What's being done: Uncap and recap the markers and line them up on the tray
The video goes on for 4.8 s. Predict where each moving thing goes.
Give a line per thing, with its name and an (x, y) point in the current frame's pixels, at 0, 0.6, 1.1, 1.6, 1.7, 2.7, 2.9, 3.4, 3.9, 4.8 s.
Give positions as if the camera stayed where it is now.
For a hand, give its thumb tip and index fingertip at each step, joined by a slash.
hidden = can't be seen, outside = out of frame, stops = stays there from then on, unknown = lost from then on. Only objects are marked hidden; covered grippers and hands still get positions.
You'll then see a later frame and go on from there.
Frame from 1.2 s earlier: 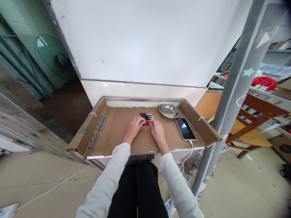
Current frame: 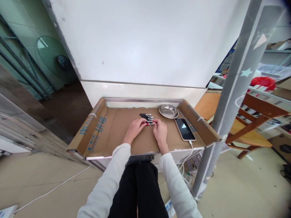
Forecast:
red marker: (147, 124) (145, 123) (137, 121) (129, 119) stops
black marker: (147, 121) (147, 121) (147, 121) (147, 121) (147, 121) (147, 123) (146, 123) (145, 124) (144, 125) (130, 122)
left hand: (147, 125)/(147, 123) (146, 125)/(146, 124) (139, 119)/(139, 117) (136, 120)/(139, 118) (141, 123)/(144, 122) (146, 126)/(145, 125) (146, 126)/(146, 125) (146, 124)/(147, 122) (146, 125)/(146, 124) (135, 123)/(137, 120)
right hand: (156, 123)/(154, 122) (155, 123)/(153, 123) (151, 127)/(150, 116) (153, 126)/(151, 125) (153, 125)/(151, 123) (150, 125)/(150, 126) (148, 126)/(147, 126) (153, 124)/(150, 123) stops

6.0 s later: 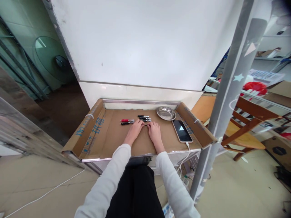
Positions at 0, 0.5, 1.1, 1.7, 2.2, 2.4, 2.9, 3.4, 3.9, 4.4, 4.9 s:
black marker: (145, 122) (144, 122) (144, 121) (141, 124) (128, 124) (127, 125) stops
black marker: (145, 119) (145, 119) (145, 119) (145, 119) (145, 119) (145, 119) (145, 119) (145, 119) (146, 119) (146, 120) (143, 125)
left hand: (144, 125)/(145, 125) (145, 125)/(146, 120) (144, 125)/(145, 120) (144, 125)/(144, 124) (134, 125)/(134, 124) (130, 126)/(131, 124) (141, 126)/(143, 122) (142, 123)/(143, 122) (143, 124)/(144, 124) (144, 123)/(147, 123) (146, 126)/(146, 122)
right hand: (149, 126)/(148, 126) (149, 125)/(146, 123) (152, 123)/(151, 122) (148, 125)/(146, 123) (150, 126)/(147, 120) (149, 126)/(148, 120) (149, 126)/(148, 122) (149, 125)/(149, 125) (151, 124)/(150, 124) (148, 124)/(147, 123) (153, 124)/(151, 123)

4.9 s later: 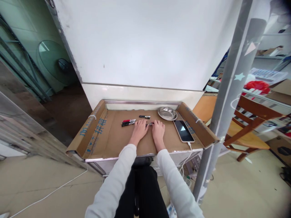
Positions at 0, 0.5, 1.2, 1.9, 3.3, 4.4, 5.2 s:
black marker: (145, 125) (144, 125) (141, 123) (128, 124) stops
black marker: (145, 117) (145, 117) (145, 117) (145, 117) (145, 117) (145, 117) (146, 126)
left hand: (148, 126)/(148, 122) (147, 126)/(146, 125) (144, 125)/(144, 123) (133, 128)/(134, 124) (144, 120)/(145, 121) (146, 121)/(149, 121) (147, 128)/(147, 127)
right hand: (154, 124)/(153, 124) (152, 124)/(150, 124) (151, 128)/(148, 120) (150, 124)/(150, 117) (152, 121)/(151, 121) (151, 121)/(147, 120) (155, 126)/(152, 125)

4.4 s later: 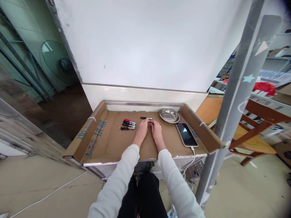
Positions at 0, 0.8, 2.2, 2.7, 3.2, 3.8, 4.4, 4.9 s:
black marker: (146, 118) (147, 129) (130, 130) (128, 129) (128, 129) (135, 131) (148, 119) (142, 115)
left hand: (147, 123)/(150, 123) (149, 131)/(149, 130) (131, 132)/(134, 129) (144, 134)/(146, 131) (141, 131)/(143, 131) (133, 135)/(132, 133) (149, 122)/(150, 117) (141, 115)/(141, 111)
right hand: (152, 124)/(149, 123) (156, 129)/(154, 128) (153, 133)/(149, 127) (152, 131)/(150, 127) (151, 130)/(150, 126) (151, 130)/(150, 126) (147, 118)/(147, 121) (149, 119)/(148, 119)

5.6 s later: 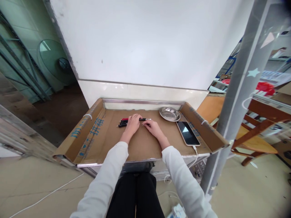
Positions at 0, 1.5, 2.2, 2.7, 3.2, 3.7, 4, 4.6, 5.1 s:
black marker: (124, 125) (128, 123) (135, 125) (138, 120) (142, 117) (143, 117) (140, 116) (149, 129) (141, 121)
left hand: (138, 122)/(143, 120) (130, 122)/(130, 122) (138, 126)/(137, 125) (141, 121)/(140, 120) (142, 119)/(140, 112) (141, 119)/(139, 115) (137, 117)/(134, 114) (145, 131)/(148, 130) (141, 124)/(144, 121)
right hand: (145, 125)/(143, 125) (152, 121)/(148, 121) (149, 123)/(145, 121) (148, 119)/(145, 119) (149, 118)/(149, 116) (150, 118)/(149, 116) (150, 118)/(149, 116) (155, 116)/(158, 115) (145, 125)/(144, 125)

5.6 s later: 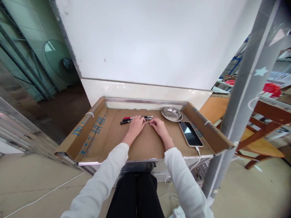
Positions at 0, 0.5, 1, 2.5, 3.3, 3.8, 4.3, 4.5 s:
black marker: (126, 122) (126, 122) (130, 122) (144, 121) (144, 119) (146, 119) stops
left hand: (145, 122)/(145, 122) (143, 119)/(142, 119) (128, 126)/(126, 123) (145, 122)/(145, 121) (140, 121)/(140, 115) (144, 123)/(145, 120) (144, 122)/(144, 120) (144, 120)/(143, 119)
right hand: (151, 124)/(150, 124) (151, 120)/(149, 115) (151, 118)/(149, 116) (154, 114)/(156, 113) (148, 124)/(147, 120) (150, 122)/(149, 122) (152, 121)/(152, 121) (153, 121)/(152, 121)

